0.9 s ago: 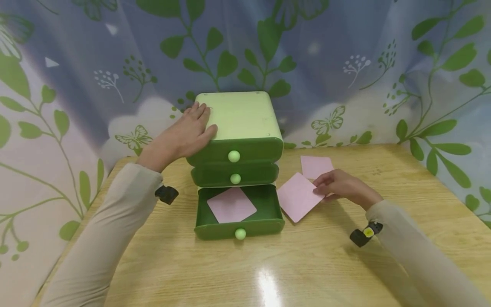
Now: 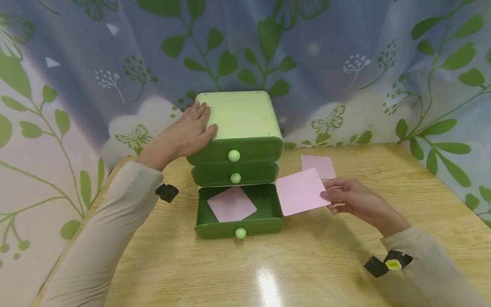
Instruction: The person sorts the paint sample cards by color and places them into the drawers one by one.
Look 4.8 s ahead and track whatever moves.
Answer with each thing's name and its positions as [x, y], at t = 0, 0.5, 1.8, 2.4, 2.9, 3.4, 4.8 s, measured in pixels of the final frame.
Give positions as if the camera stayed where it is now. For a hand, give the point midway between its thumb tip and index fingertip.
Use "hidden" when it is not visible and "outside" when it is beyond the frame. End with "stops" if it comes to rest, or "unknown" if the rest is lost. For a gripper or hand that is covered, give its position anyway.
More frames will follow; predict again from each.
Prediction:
pink paint sample card: [302, 192] [276, 203] [239, 205] stops
pink paint sample card: [318, 166] [318, 166] [317, 166] [311, 171] [303, 173] [299, 175] [301, 190]
right hand: [318, 191] [292, 197] [307, 171] [311, 170] [313, 169] [311, 170] [315, 184]

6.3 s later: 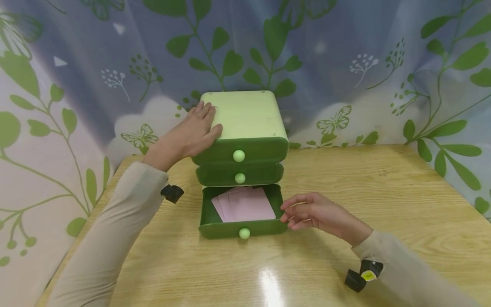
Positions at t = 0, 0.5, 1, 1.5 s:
green drawer with round knob: [243, 216] [243, 216] [241, 210] [241, 194]
right hand: [281, 209] [252, 246] [245, 231] [243, 207]

